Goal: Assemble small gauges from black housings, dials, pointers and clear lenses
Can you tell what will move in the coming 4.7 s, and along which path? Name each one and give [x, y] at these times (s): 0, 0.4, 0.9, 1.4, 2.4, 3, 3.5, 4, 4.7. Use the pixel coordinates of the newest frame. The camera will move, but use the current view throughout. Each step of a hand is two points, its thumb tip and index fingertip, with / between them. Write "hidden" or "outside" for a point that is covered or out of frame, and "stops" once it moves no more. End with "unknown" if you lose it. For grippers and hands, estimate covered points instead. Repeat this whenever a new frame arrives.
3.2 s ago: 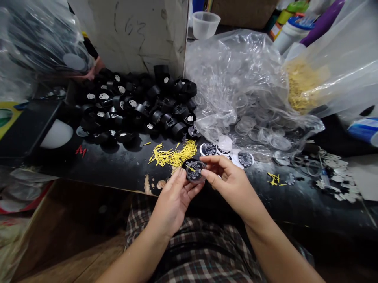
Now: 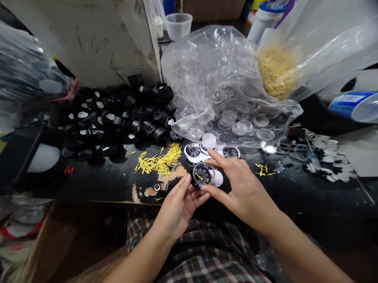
black gauge with yellow pointer: [201, 176] [197, 181] [202, 193] hidden hidden hidden hidden hidden hidden
clear round lens: [203, 173] [197, 179] [203, 195] hidden hidden hidden hidden hidden hidden
black round gauge housing: hidden hidden hidden hidden [182, 193] [172, 188] [162, 183] [180, 190] [180, 191]
black dial with white back: hidden hidden hidden hidden [207, 167] [200, 174] [192, 183] [184, 190] [181, 190]
left hand: [192, 175]/[201, 173] [195, 179]/[201, 170] [208, 199]/[207, 175] [104, 218]/[100, 202] [176, 192]/[182, 179] unknown
right hand: [206, 184]/[208, 150] [203, 190]/[197, 163] [203, 167]/[205, 185] [197, 175]/[200, 179] [210, 173]/[209, 158] [184, 171]/[182, 166] [195, 176]/[194, 179] [185, 183]/[188, 184] [185, 187]/[191, 184]

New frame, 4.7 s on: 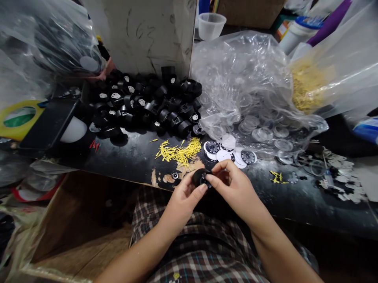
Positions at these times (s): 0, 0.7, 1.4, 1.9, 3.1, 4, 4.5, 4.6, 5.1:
black round gauge housing: [201, 179] [170, 174] [183, 165] [191, 171] [205, 167] [208, 171] [200, 183] [186, 194] hidden
black dial with white back: [203, 179] [171, 173] [183, 164] [192, 170] hidden [208, 171] hidden hidden hidden
yellow pointer: hidden [189, 167] [190, 171] [193, 176] hidden [206, 170] hidden hidden hidden
clear round lens: hidden hidden hidden hidden hidden [209, 171] [201, 185] [186, 197] hidden
left hand: [206, 184]/[205, 171] [172, 174]/[174, 165] [183, 168]/[181, 155] [195, 176]/[196, 168] [207, 172]/[205, 161] [205, 166]/[211, 160] [200, 190]/[201, 174] [184, 198]/[188, 183] [150, 133]/[145, 128]
right hand: [208, 176]/[212, 175] [191, 167]/[191, 169] [197, 172]/[197, 177] [200, 176]/[200, 183] [219, 163]/[218, 167] [215, 168]/[207, 155] [206, 163]/[204, 177] [204, 167]/[200, 177] [194, 178]/[192, 187]

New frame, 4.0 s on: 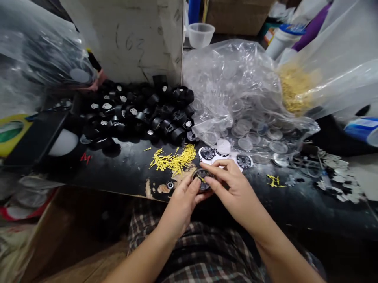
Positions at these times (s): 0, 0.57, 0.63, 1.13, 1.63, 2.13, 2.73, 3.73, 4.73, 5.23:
black round gauge housing: [202, 181] [195, 194] [182, 206] hidden hidden hidden hidden hidden hidden hidden
clear round lens: [203, 180] [196, 196] [181, 209] hidden hidden hidden hidden hidden hidden hidden
black round gauge housing: hidden hidden hidden hidden [135, 140] [185, 172] [196, 176] [187, 192] [185, 176] [190, 178]
black dial with white back: hidden hidden hidden hidden [221, 160] [213, 167] [199, 176] [188, 192] [185, 175] [191, 177]
left hand: [199, 176]/[206, 168] [195, 202]/[197, 184] [179, 210]/[183, 193] [142, 143]/[137, 138] [132, 142]/[129, 135] [175, 165]/[185, 161] [191, 174]/[194, 162] [187, 196]/[189, 183] [184, 177]/[183, 166] [194, 183]/[193, 175]
right hand: [210, 177]/[201, 164] [200, 173]/[198, 186] [197, 177]/[194, 187] [188, 189]/[187, 198] [218, 166]/[217, 157] [206, 174]/[202, 170] [203, 171]/[207, 173] [199, 182]/[195, 183] [195, 179]/[195, 184] [199, 181]/[199, 188]

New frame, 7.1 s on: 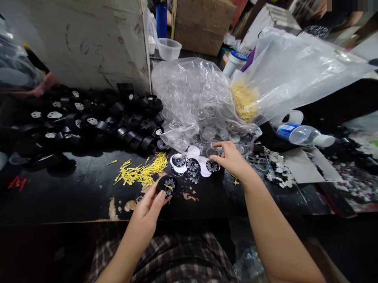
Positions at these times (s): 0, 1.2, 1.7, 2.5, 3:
black round gauge housing: [167, 186] [166, 195] [157, 207] hidden hidden
black dial with white back: [169, 186] [166, 194] hidden hidden hidden
clear round lens: [216, 151] [166, 194] [158, 209] hidden hidden
left hand: [163, 191]/[165, 179] [168, 193]/[170, 180] [163, 210]/[164, 189] [151, 213]/[155, 194] [119, 181]/[120, 167]
right hand: [213, 155]/[213, 147] [174, 191]/[164, 178] [156, 184]/[160, 201] [165, 169]/[158, 166] [133, 159]/[137, 147]

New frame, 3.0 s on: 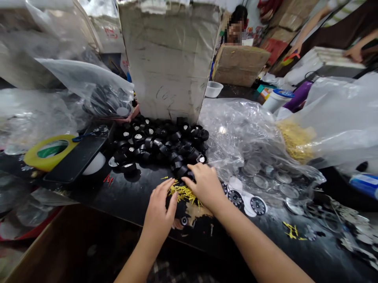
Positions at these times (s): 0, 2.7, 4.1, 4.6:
left hand: [176, 195]/[177, 182] [186, 183]/[170, 165] [238, 190]/[240, 174] [235, 192]/[240, 176]
right hand: [185, 177]/[188, 167] [232, 140]/[231, 136] [242, 197]/[239, 181] [238, 202]/[230, 192]

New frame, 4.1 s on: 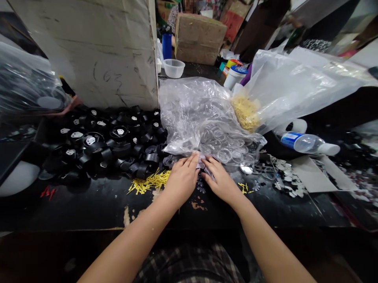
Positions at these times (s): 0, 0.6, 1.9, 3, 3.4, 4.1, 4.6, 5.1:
black round gauge housing: hidden hidden hidden [160, 203] [161, 207] [174, 194] [166, 197] [173, 202]
black dial with white back: hidden hidden hidden hidden hidden [198, 183] [185, 193] [177, 202]
left hand: [198, 169]/[199, 154] [195, 171]/[199, 156] [157, 203]/[160, 189] [146, 203]/[158, 196] [149, 206]/[157, 196] [165, 192]/[170, 185] [159, 196]/[166, 189] [171, 205]/[174, 192]
right hand: [203, 174]/[200, 160] [199, 179]/[193, 172] [192, 199]/[190, 176] [175, 205]/[159, 196] [174, 218]/[164, 198] [199, 181]/[200, 180] [187, 191]/[186, 183] [178, 196]/[182, 196]

